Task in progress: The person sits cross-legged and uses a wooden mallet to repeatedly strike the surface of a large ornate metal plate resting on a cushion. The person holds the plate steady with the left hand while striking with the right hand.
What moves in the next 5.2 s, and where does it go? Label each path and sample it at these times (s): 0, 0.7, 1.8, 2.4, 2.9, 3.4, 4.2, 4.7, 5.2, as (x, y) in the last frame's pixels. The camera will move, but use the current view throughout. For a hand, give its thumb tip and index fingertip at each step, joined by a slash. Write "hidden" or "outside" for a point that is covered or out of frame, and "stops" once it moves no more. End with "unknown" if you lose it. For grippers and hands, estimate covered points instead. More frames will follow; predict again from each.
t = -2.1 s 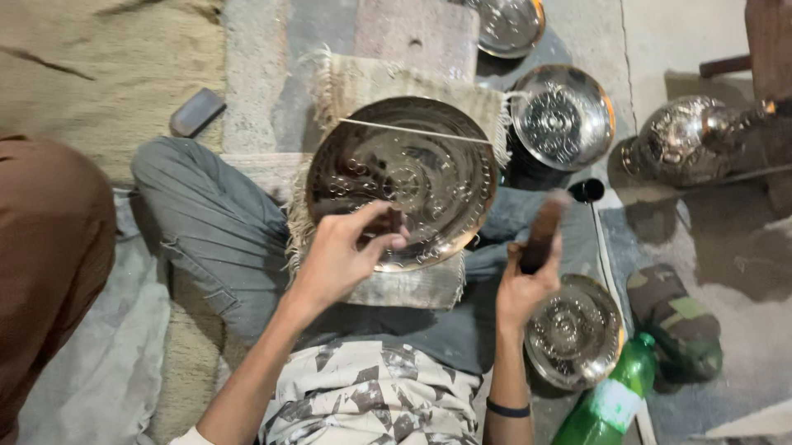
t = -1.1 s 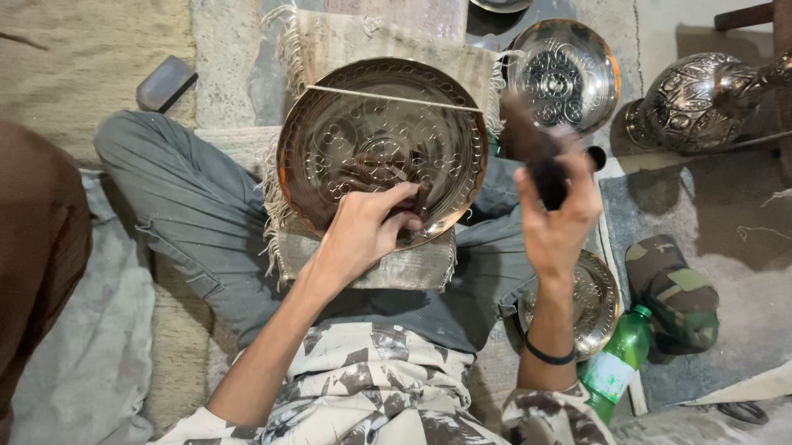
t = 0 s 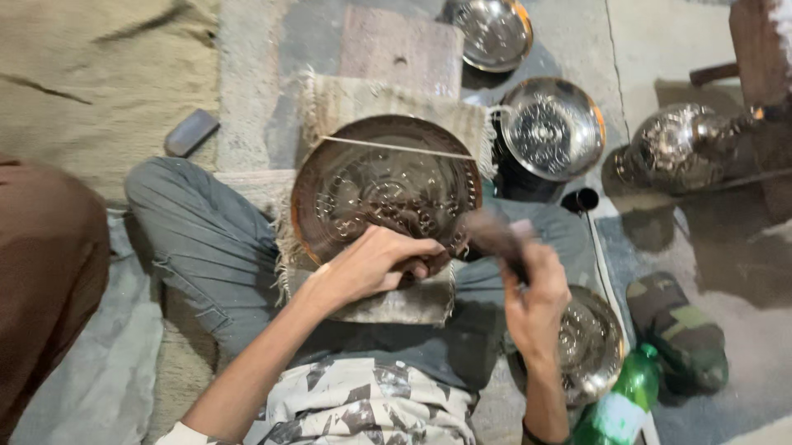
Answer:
dark wooden mallet stick: (501, 242) (543, 263) (430, 191) (470, 204) (460, 245) (506, 235) (497, 218) (439, 153) (433, 199)
small metal engraving punch: (439, 258) (432, 252) (400, 237) (416, 246) (430, 257) (431, 252) (426, 257) (385, 243) (405, 244)
left hand: (402, 273)/(440, 251) (404, 263)/(433, 236) (382, 260)/(399, 227) (395, 263)/(416, 234) (402, 276)/(433, 251) (400, 268)/(432, 243) (399, 267)/(425, 242) (371, 265)/(384, 229) (381, 265)/(404, 232)
right hand: (508, 267)/(516, 236) (503, 263)/(535, 246) (490, 229)/(443, 181) (495, 253)/(484, 200) (489, 266)/(507, 226) (494, 263)/(529, 221) (486, 253)/(494, 214) (485, 218)/(443, 173) (472, 248)/(452, 203)

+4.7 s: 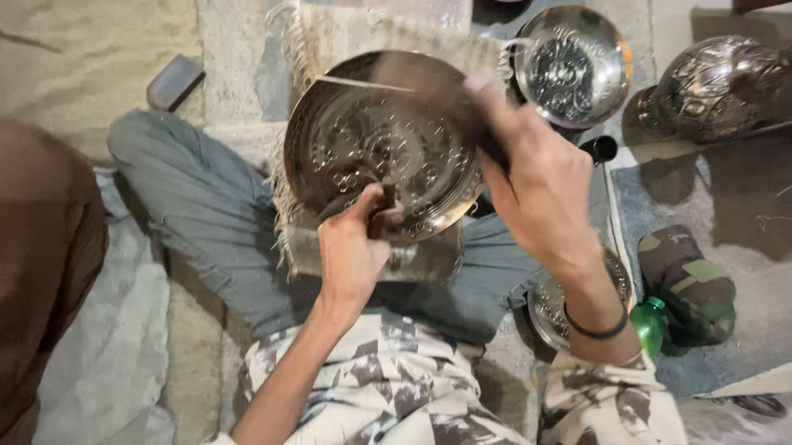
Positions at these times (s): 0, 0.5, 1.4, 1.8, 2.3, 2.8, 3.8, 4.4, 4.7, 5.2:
dark wooden mallet stick: (445, 99) (439, 152) (531, 230) (636, 214) (509, 125) (424, 180) (475, 229) (518, 224) (594, 205) (515, 139)
small metal engraving punch: (389, 200) (409, 201) (426, 210) (430, 208) (412, 203) (390, 202) (429, 210) (423, 210) (428, 214) (407, 204)
left hand: (375, 222)/(388, 185) (386, 223)/(408, 188) (395, 229)/(432, 203) (392, 226)/(430, 198) (384, 225)/(410, 188) (374, 219)/(386, 186) (394, 233)/(432, 213) (392, 231)/(427, 211) (391, 233)/(437, 207) (381, 223)/(409, 191)
right hand: (495, 171)/(450, 121) (480, 204)/(460, 156) (488, 258)/(547, 225) (531, 234)/(599, 208) (483, 185)/(500, 121) (479, 195)/(443, 151) (487, 259)/(500, 215) (491, 266)/(532, 214) (518, 235)/(597, 195) (486, 205)/(483, 162)

